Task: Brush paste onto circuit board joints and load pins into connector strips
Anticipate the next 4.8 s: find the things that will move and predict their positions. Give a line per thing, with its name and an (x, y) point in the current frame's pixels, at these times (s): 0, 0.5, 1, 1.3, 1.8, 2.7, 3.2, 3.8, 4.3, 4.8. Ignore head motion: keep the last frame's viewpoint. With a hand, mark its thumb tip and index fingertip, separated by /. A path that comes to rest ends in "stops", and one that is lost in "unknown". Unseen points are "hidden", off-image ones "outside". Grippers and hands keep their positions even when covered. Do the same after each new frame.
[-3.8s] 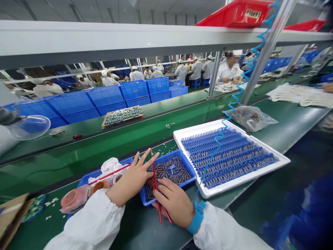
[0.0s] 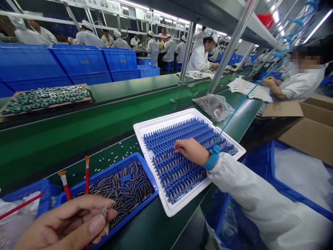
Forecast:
bunch of small metal springs: hidden hidden (134, 197) (129, 208) (125, 200) (125, 205) (125, 208) hidden hidden hidden
small metal spring: hidden hidden hidden (131, 207) (171, 156) (178, 150) hidden hidden hidden hidden
right hand: (176, 149)/(175, 150) (179, 150)/(175, 153) (166, 161)/(161, 157) (123, 217)/(129, 217) (173, 156)/(169, 162) (179, 149)/(178, 151) (178, 152)/(169, 151) (181, 142)/(174, 145) (181, 146)/(179, 148) (185, 147)/(180, 150)

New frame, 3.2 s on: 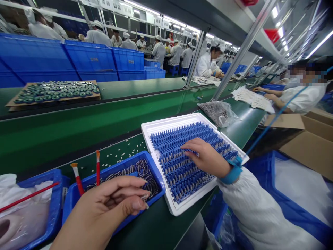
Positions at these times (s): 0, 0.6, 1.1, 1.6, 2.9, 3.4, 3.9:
left hand: (143, 193)/(140, 186) (135, 194)/(139, 191) (137, 189)/(148, 188) (137, 193)/(147, 186) (137, 189)/(141, 191) (133, 182)/(137, 182) (137, 180)/(139, 177)
right hand: (185, 152)/(178, 151) (190, 143)/(184, 145) (187, 148)/(184, 149) (190, 149)/(185, 151) (174, 172)/(166, 173) (140, 180)/(132, 174) (145, 167)/(142, 169)

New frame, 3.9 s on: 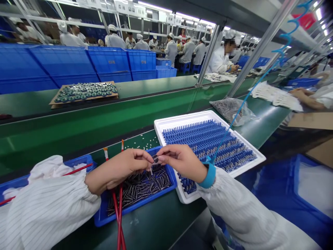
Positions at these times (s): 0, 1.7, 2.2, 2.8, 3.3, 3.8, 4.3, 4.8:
bunch of small metal springs: (155, 162) hidden hidden (154, 175) (175, 178) (201, 142) (198, 144) hidden
right hand: (158, 157)/(157, 157) (201, 143)/(199, 145) (200, 145)/(198, 147) (200, 145)/(198, 146) (183, 164)/(179, 177) (202, 140)/(201, 142) (200, 144)/(199, 145) (184, 167)/(184, 157)

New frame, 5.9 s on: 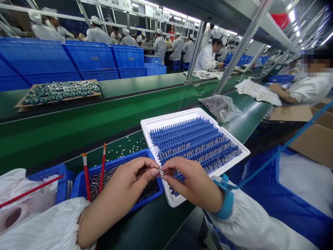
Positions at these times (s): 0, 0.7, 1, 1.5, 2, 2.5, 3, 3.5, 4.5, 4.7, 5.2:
small metal spring: (162, 172) (193, 134) (191, 141) hidden hidden hidden hidden hidden hidden hidden hidden
small metal spring: (159, 171) (166, 200) (164, 196) (162, 187) (177, 157) (191, 141) (192, 142) (191, 143) hidden hidden hidden
small metal spring: hidden hidden hidden hidden hidden hidden hidden hidden (162, 176) (168, 169) (194, 140)
left hand: (159, 168)/(160, 174) (166, 195)/(161, 210) (164, 189)/(157, 203) (163, 181)/(157, 198) (158, 179)/(158, 188) (142, 184)/(149, 186) (145, 183)/(145, 190) (146, 181)/(145, 187) (161, 175)/(154, 175) (160, 175)/(156, 177) (144, 187)/(150, 184)
right hand: (167, 173)/(161, 173) (195, 137)/(191, 136) (193, 141)/(191, 141) (191, 143)/(188, 141) (183, 149)/(177, 155) (194, 140)/(192, 141) (194, 140)/(192, 142) (193, 141)/(192, 143) (163, 171)/(163, 172) (176, 160)/(172, 170) (192, 138)/(196, 141)

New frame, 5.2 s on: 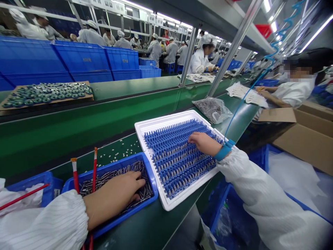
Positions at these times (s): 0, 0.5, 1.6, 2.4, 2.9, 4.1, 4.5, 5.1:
small metal spring: hidden hidden (150, 173) (191, 140) (190, 140) hidden hidden hidden
small metal spring: hidden hidden (149, 176) (147, 174) (147, 172) (191, 141) (192, 141) hidden
left hand: (138, 192)/(144, 189) (140, 185)/(141, 192) (153, 173)/(148, 178) (151, 176)/(147, 178) (151, 175)/(147, 177) (126, 188)/(145, 185) (133, 189)/(143, 188) (153, 179)/(155, 186)
right hand: (187, 140)/(190, 143) (188, 142)/(189, 144) (146, 176)/(151, 177) (187, 138)/(191, 140) (191, 140)/(189, 140) (192, 140)/(191, 141) (194, 141)/(192, 142) (152, 182)/(152, 184)

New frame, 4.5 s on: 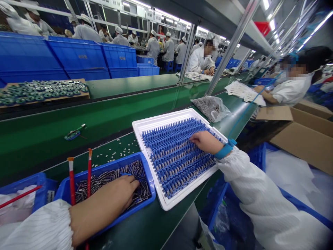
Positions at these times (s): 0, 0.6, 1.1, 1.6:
small metal spring: hidden (151, 180) (154, 172) (166, 173)
left hand: (130, 190)/(141, 188) (150, 179)/(153, 186) (156, 177)/(157, 184) (148, 173)/(149, 176)
right hand: (193, 140)/(191, 141) (149, 183)/(150, 185) (163, 172)/(157, 176) (175, 170)/(168, 172)

